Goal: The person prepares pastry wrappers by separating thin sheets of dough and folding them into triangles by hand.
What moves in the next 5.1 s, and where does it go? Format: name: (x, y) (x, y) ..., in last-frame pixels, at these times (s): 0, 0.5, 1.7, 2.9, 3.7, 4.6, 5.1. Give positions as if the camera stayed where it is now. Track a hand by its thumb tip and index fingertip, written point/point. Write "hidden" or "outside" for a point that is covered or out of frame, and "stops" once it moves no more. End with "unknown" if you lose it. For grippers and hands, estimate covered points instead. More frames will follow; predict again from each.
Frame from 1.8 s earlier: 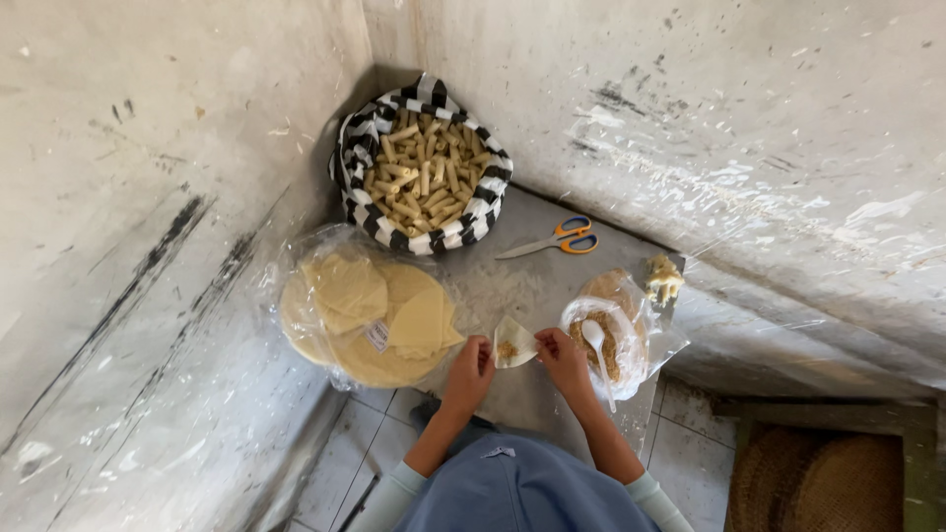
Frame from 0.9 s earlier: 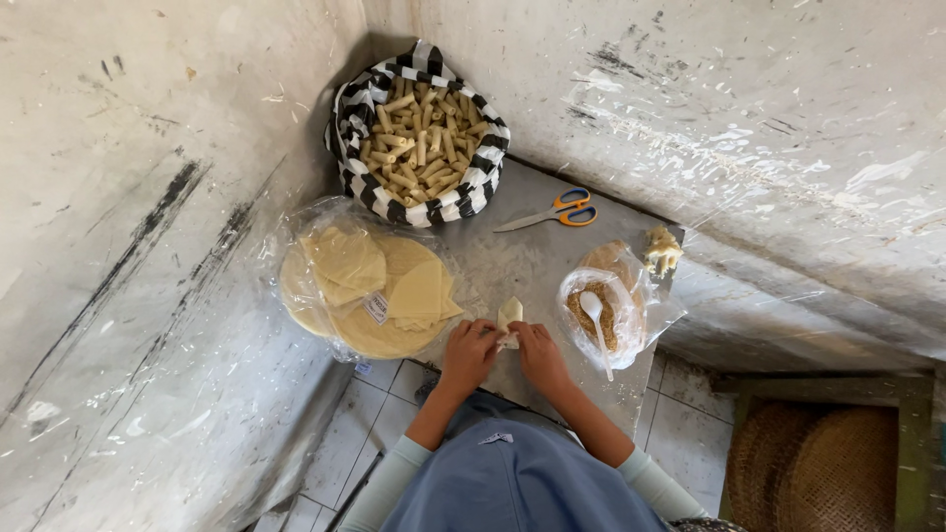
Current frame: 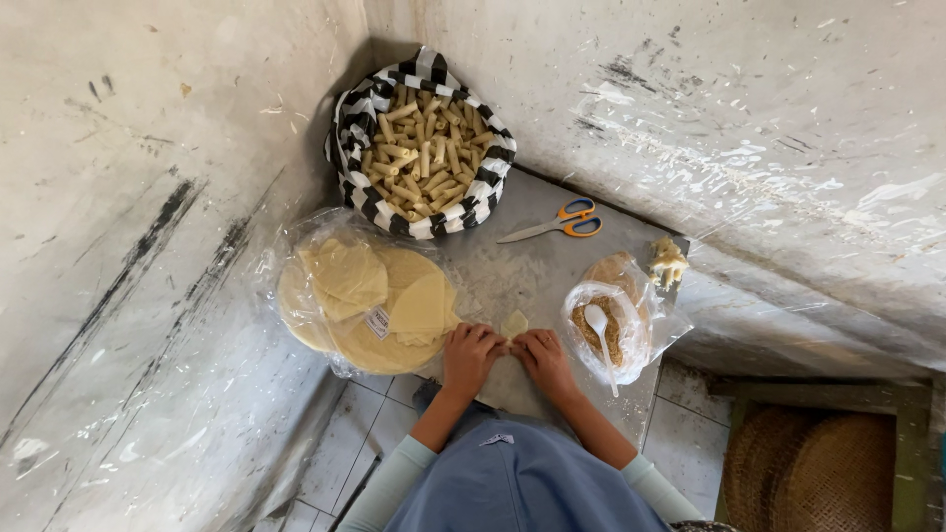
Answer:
stack of cut pastry wrappers: (420, 307) (420, 307) (429, 305) (490, 251) (569, 246) (548, 252) (509, 264)
left hand: (506, 349)/(502, 340) (509, 339)/(503, 336) (412, 300)/(407, 287) (447, 247)/(474, 226) (538, 224)/(570, 208) (487, 292)/(480, 208) (475, 258)/(518, 261)
right hand: (517, 349)/(518, 340) (519, 340)/(518, 336) (527, 334)/(520, 304) (539, 272)/(535, 258) (593, 279)/(616, 267) (620, 279)/(581, 249) (559, 286)/(536, 261)

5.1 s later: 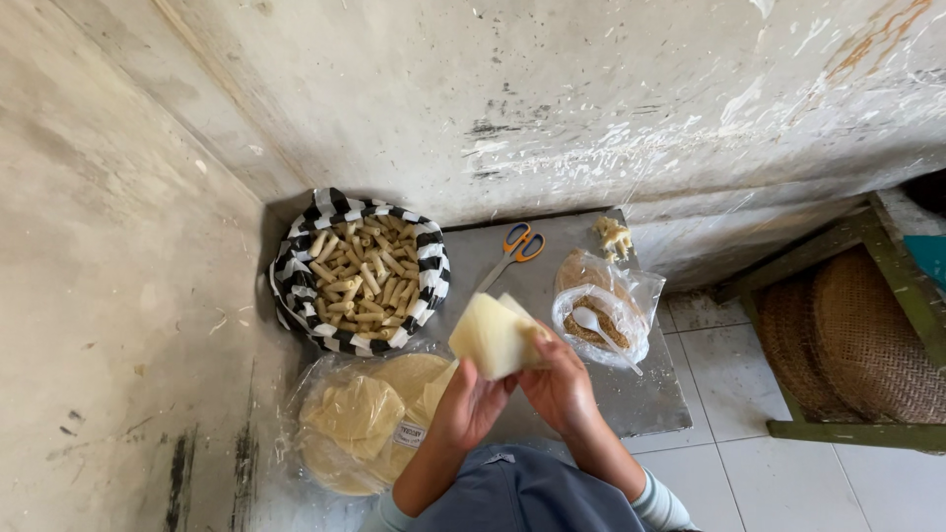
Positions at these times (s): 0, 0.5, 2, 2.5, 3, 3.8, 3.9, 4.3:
stack of cut pastry wrappers: (494, 335) (475, 370) (465, 378) (463, 366) (477, 370) (472, 376) stops
thin triangular pastry wrapper: hidden hidden (520, 302) (496, 336) stops
left hand: (463, 354)/(500, 328) (464, 364)/(495, 347) (450, 375)/(465, 369) (429, 373)/(471, 359) (458, 373)/(478, 371) (481, 379)/(491, 380) (475, 376)/(486, 379) (448, 381)/(462, 375)
right hand: (545, 334)/(515, 318) (503, 351)/(508, 342) (530, 320)/(531, 323) (482, 384)/(481, 373) (502, 353)/(496, 352) (487, 380)/(483, 371) (488, 379)/(485, 372) (545, 326)/(539, 327)

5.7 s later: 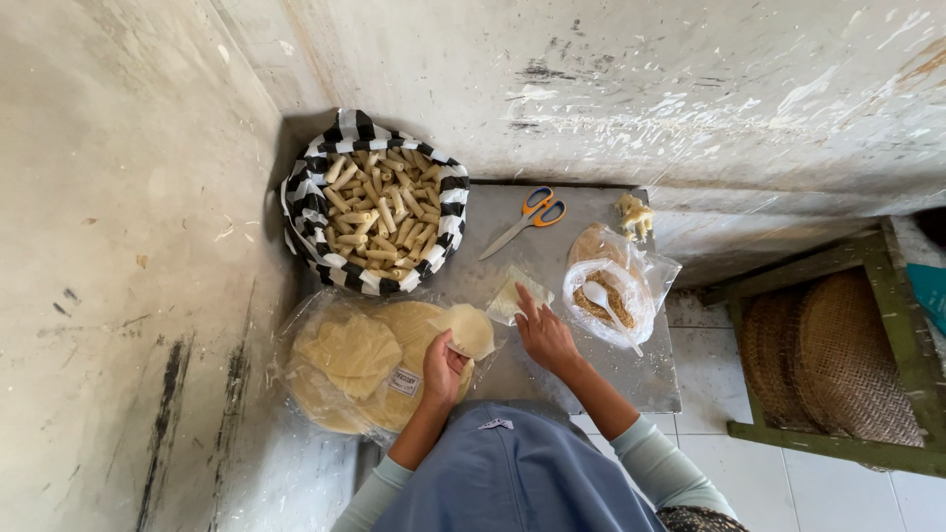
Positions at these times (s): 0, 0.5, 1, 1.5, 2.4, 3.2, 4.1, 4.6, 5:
stack of cut pastry wrappers: (466, 330) (478, 322) (471, 325) (465, 333) (416, 320) (471, 328) (459, 324) (482, 350) (484, 367)
left hand: (444, 331)/(461, 323) (453, 324)/(477, 320) (439, 338)/(467, 302) (417, 345)/(450, 309) (376, 338)/(390, 298) (483, 352)/(445, 300) (446, 324)/(469, 309) (484, 345)/(497, 333) (473, 352)/(485, 353)
right hand: (518, 315)/(522, 284) (506, 315)/(519, 303) (503, 318)/(489, 305) (507, 326)/(491, 311) (466, 296)/(455, 287) (502, 313)/(481, 321) (501, 332)/(482, 310) (484, 324)/(485, 317) (513, 314)/(517, 288)

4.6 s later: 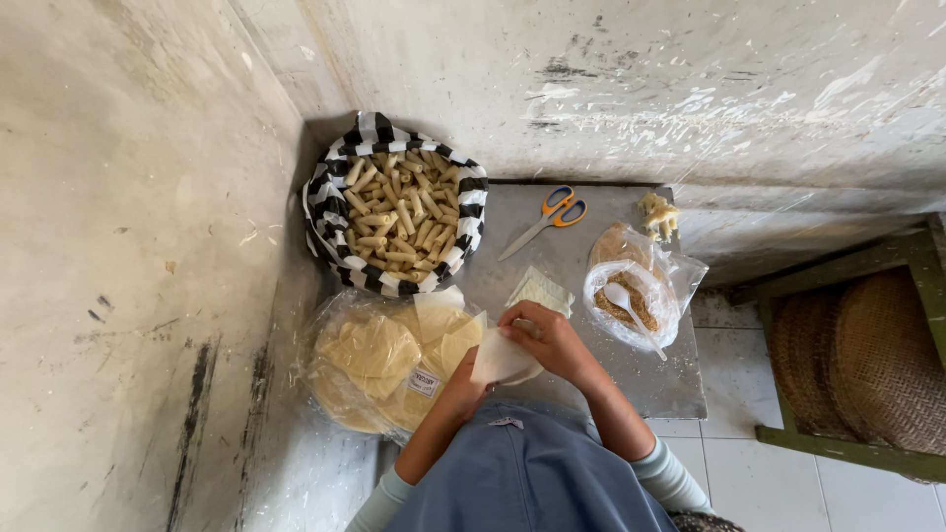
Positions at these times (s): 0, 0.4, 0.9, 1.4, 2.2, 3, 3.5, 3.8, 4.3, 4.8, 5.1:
stack of cut pastry wrappers: (501, 358) (501, 373) (477, 354) (474, 348) (507, 342) (518, 351) (486, 344) (494, 346) (467, 347) stops
left hand: (503, 352)/(515, 339) (491, 358)/(503, 358) (467, 344)/(477, 349) (462, 342)/(473, 340) (473, 349)/(475, 330) (484, 362)/(477, 338) (452, 337)/(492, 333) (447, 337)/(495, 332) (451, 354)/(438, 330) (457, 355)/(439, 338) (449, 349)/(444, 344)
right hand: (504, 332)/(504, 325) (531, 320)/(535, 294) (536, 308)/(544, 292) (538, 312)/(549, 290) (529, 335)/(513, 331) (537, 339)/(522, 332) (534, 340)/(504, 330) (537, 327)/(525, 316) (550, 331)/(558, 323) (552, 324)/(560, 313) (548, 324)/(555, 308)

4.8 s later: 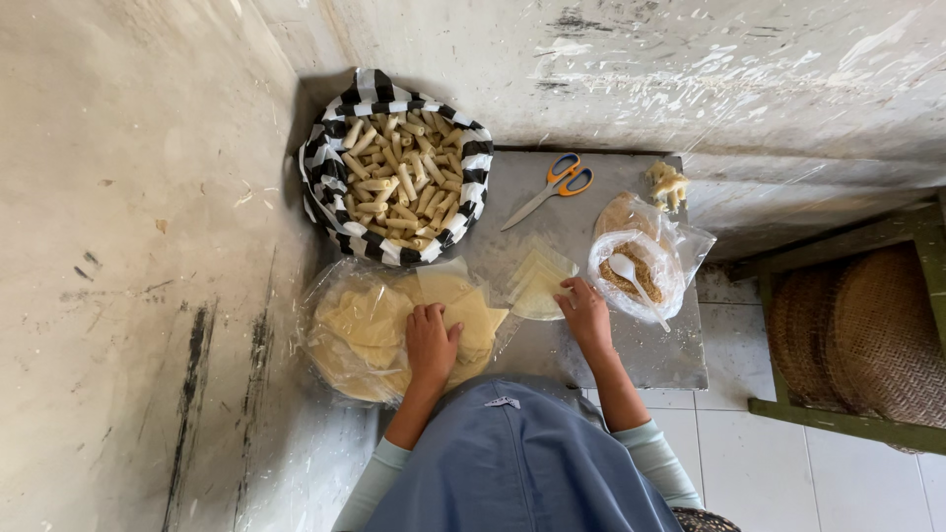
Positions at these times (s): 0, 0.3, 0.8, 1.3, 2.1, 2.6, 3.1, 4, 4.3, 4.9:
stack of cut pastry wrappers: (470, 318) (470, 318) (489, 307) (493, 310) (480, 310) (484, 315) (439, 293) (435, 290) (466, 298) (538, 318)
thin triangular pastry wrapper: hidden hidden hidden hidden hidden hidden (526, 307) (541, 307) (561, 295) (561, 295)
left hand: (460, 326)/(442, 308) (452, 319)/(447, 314) (468, 316)/(460, 303) (464, 310)/(476, 290) (473, 307)/(466, 315) (478, 312)/(478, 308) (434, 289)/(431, 289) (428, 289)/(425, 277) (452, 298)/(455, 295) (517, 360)/(521, 316)
right hand: (557, 296)/(565, 284) (553, 295)/(560, 278) (513, 325)/(507, 302) (520, 321)/(517, 307) (530, 308)/(526, 298) (505, 311)/(501, 292) (542, 302)/(544, 300) (557, 303)/(571, 285) (521, 307)/(514, 295) (578, 301)/(532, 300)

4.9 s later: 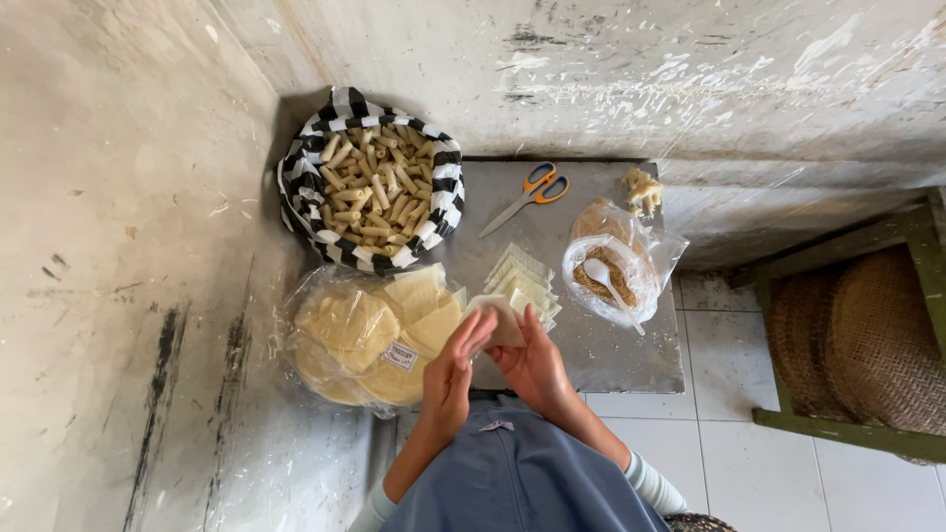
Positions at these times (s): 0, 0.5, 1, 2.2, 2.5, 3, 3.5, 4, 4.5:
stack of cut pastry wrappers: (498, 322) (507, 344) (510, 348) (523, 313) stops
left hand: (464, 359)/(469, 318) (495, 342)/(486, 302) (489, 357)/(481, 340) (483, 322)/(485, 310) (489, 320)/(492, 310) (482, 327)/(485, 318) (522, 316)/(490, 283) stops
right hand: (532, 304)/(488, 304) (565, 318)/(503, 333) (531, 346)/(526, 342) (667, 218)/(649, 203) (670, 225)/(645, 196) (680, 217)/(656, 204) (544, 302)/(530, 299) (556, 322)/(525, 296) (560, 308)/(515, 301)

